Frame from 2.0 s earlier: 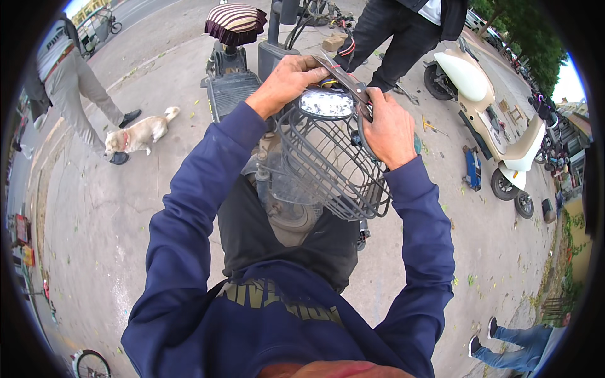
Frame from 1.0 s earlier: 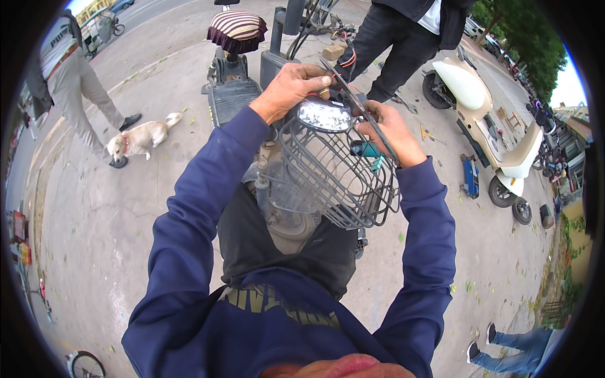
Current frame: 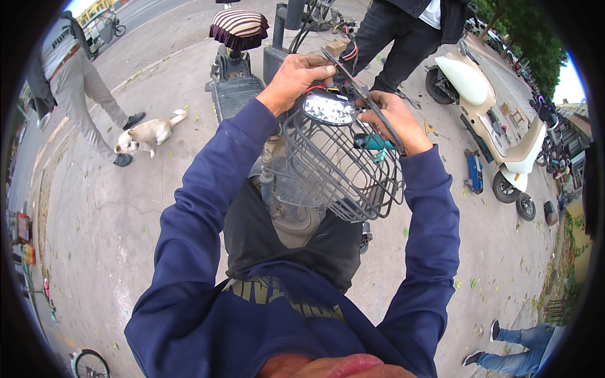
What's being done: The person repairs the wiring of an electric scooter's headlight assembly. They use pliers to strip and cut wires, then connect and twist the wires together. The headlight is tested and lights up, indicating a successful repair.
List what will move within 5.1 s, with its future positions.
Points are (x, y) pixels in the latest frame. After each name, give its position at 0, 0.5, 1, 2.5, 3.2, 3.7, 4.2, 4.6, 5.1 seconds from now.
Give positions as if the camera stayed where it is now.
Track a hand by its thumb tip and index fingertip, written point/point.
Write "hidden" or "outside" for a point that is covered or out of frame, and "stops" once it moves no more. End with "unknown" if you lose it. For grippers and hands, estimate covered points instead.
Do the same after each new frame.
large metal scissors: (364, 96) (361, 91) (365, 96) (361, 92) (363, 93) (364, 96) (386, 96) (448, 109) (401, 68)
red, yellow and blue headlight wires: (326, 85) (327, 87) (329, 85) (331, 85) (336, 87) (333, 87) (338, 86) (341, 83) (332, 85)
left hand: (334, 69)/(335, 73) (333, 70)/(335, 73) (333, 68)/(335, 73) (332, 72)/(333, 76) (339, 71)/(341, 76) (334, 69)/(336, 73) (338, 72)/(342, 72) (337, 73)/(337, 71) (343, 46)/(344, 35)
right hand: (360, 117)/(358, 109) (370, 107)/(375, 94) (361, 115)/(355, 102) (364, 111)/(364, 94) (370, 113)/(366, 88) (370, 109)/(362, 89) (379, 108)/(373, 86) (436, 94)/(436, 89) (381, 65)/(388, 54)

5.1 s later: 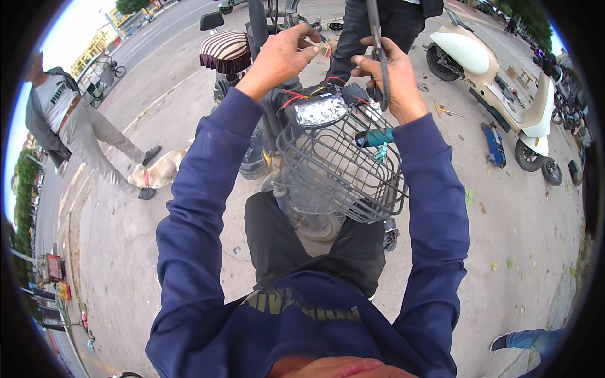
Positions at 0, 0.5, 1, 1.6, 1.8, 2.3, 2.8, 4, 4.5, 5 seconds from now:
large metal scissors: (379, 55) (348, 50) (346, 47) (359, 46) (357, 37) (369, 66) (345, 56) (348, 58) (347, 58) (360, 61)
black cable with colored wire ends: (321, 45) (332, 46) (330, 45) (335, 45) (333, 40) (322, 37) stops
left hand: (316, 49)/(314, 37) (329, 44)/(326, 40) (325, 43)/(324, 38) (330, 47)/(327, 40) (329, 45)/(323, 40) (322, 39)/(316, 35) (320, 36)/(320, 38) stops
right hand: (356, 58)/(362, 44) (332, 56)/(341, 41) (325, 52)/(332, 42) (335, 43)/(340, 49) (335, 37)/(339, 40) (366, 74)/(378, 64) (345, 68)/(358, 59) (352, 68)/(358, 56) (351, 69)/(359, 58) (350, 63)/(350, 64)

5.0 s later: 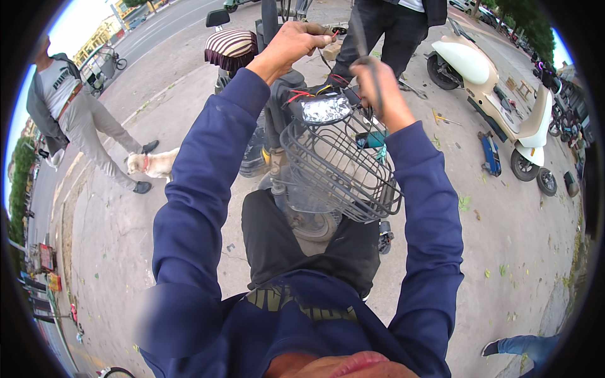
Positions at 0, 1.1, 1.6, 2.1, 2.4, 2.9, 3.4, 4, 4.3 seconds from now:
large metal scissors: (367, 64) (350, 58) (350, 64) (418, 63) (443, 78) (473, 70) (418, 73) (374, 74) (366, 71)
red, yellow and blue headlight wires: (319, 90) (319, 90) (319, 90) (319, 90) (319, 90) (319, 90) (330, 89) (334, 90) (336, 84)
left hand: (332, 39)/(332, 37) (325, 38)/(325, 38) (328, 36)/(328, 36) (321, 46)/(322, 44) (307, 44)/(313, 29) (281, 80)/(284, 72) (325, 95)/(326, 83) (326, 90)/(323, 87) (334, 85)/(327, 85)
right hand: (356, 65)/(356, 66) (355, 74)/(362, 62) (347, 72)/(356, 62) (408, 50)/(402, 58) (432, 70)/(429, 65) (458, 61)/(462, 56) (392, 86)/(397, 65) (348, 81)/(357, 71) (342, 76)/(351, 62)

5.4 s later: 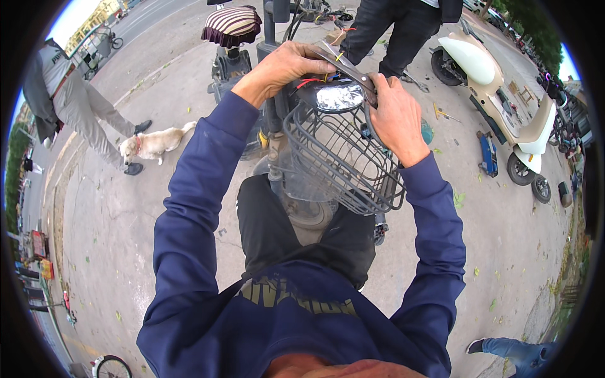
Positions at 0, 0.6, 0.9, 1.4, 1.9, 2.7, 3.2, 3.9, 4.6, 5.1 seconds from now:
large metal scissors: (362, 82) (360, 82) (359, 81) (358, 79) (361, 83) (363, 81) (369, 86) (359, 77) (467, 87) (467, 112)
left hand: (333, 70)/(335, 64) (334, 70)/(337, 65) (333, 67)/(337, 62) (331, 66)/(335, 64) (333, 61)/(335, 62) (333, 60)/(335, 62) (334, 61)/(336, 62) (327, 56)/(331, 55) (293, 39)/(310, 43) (337, 42)/(344, 34)
right hand: (369, 99)/(371, 79) (366, 97)/(372, 83) (366, 96)/(372, 81) (366, 96)/(371, 79) (362, 94)/(366, 81) (368, 93)/(376, 79) (366, 96)/(366, 83) (358, 86)/(367, 73) (473, 78)/(457, 64) (460, 107)/(449, 95)

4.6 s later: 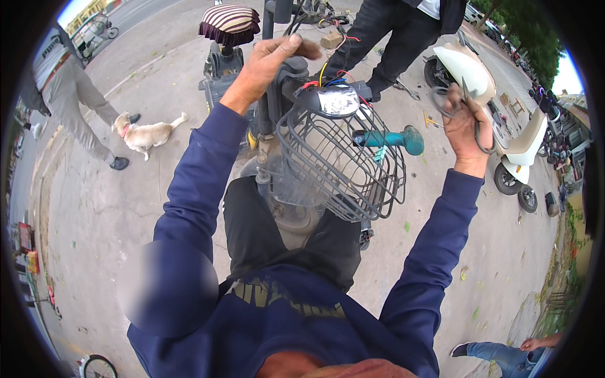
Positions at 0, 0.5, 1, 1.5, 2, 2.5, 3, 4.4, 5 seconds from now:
large metal scissors: (465, 104) (464, 127) (432, 110) (412, 54) (368, 46) (361, 43) (361, 43) (358, 42) (363, 48)
black cable with colored wire ends: (344, 38) (346, 38) (337, 28) (340, 30) (338, 31) (338, 31) (339, 32) (336, 30) (338, 26)
left hand: (297, 41)/(313, 47) (340, 48)/(349, 41) (340, 26)/(341, 23) (341, 27)/(342, 23) (338, 30)/(339, 26) (337, 30)/(337, 27) (340, 31)/(339, 28) (334, 28)/(337, 30) (339, 23)/(341, 22)
right hand: (472, 95)/(457, 80) (456, 122)/(446, 110) (420, 110)/(419, 99) (404, 60)/(409, 55) (368, 53)/(372, 35) (370, 57)/(368, 37) (367, 54)/(368, 36) (366, 57)/(370, 40) (357, 61)/(354, 47)

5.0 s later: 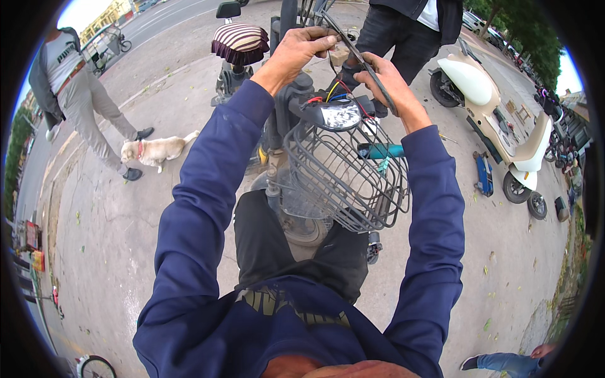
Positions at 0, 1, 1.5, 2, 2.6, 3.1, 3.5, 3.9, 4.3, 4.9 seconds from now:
large metal scissors: (363, 62) (379, 305) (364, 302) stops
red, yellow and blue headlight wires: (331, 94) (331, 94) (331, 94) (331, 94) (315, 96) (324, 86) (328, 88) (325, 91) (335, 92) (339, 93)
black cable with colored wire ends: (335, 43) (338, 53) (338, 53) (338, 53) (338, 53) (338, 53) (338, 53) (338, 53) (338, 53) (351, 57)
left hand: (337, 40)/(339, 39) (268, 94)/(276, 84) (316, 70)/(318, 69) (311, 79)/(314, 81) (307, 96)/(307, 86) (324, 92)/(321, 85) (324, 81)/(323, 83) (330, 76)/(329, 76) (340, 80)/(337, 79) (338, 83)/(336, 80)
right hand: (356, 75)/(353, 62) (371, 307)/(373, 315) (427, 279)/(433, 281) (423, 124)/(424, 112) (320, 101)/(322, 93) (324, 92)/(331, 89) (331, 90)/(334, 88) (320, 117)/(323, 109) (340, 83)/(345, 82) (365, 65)/(370, 64)

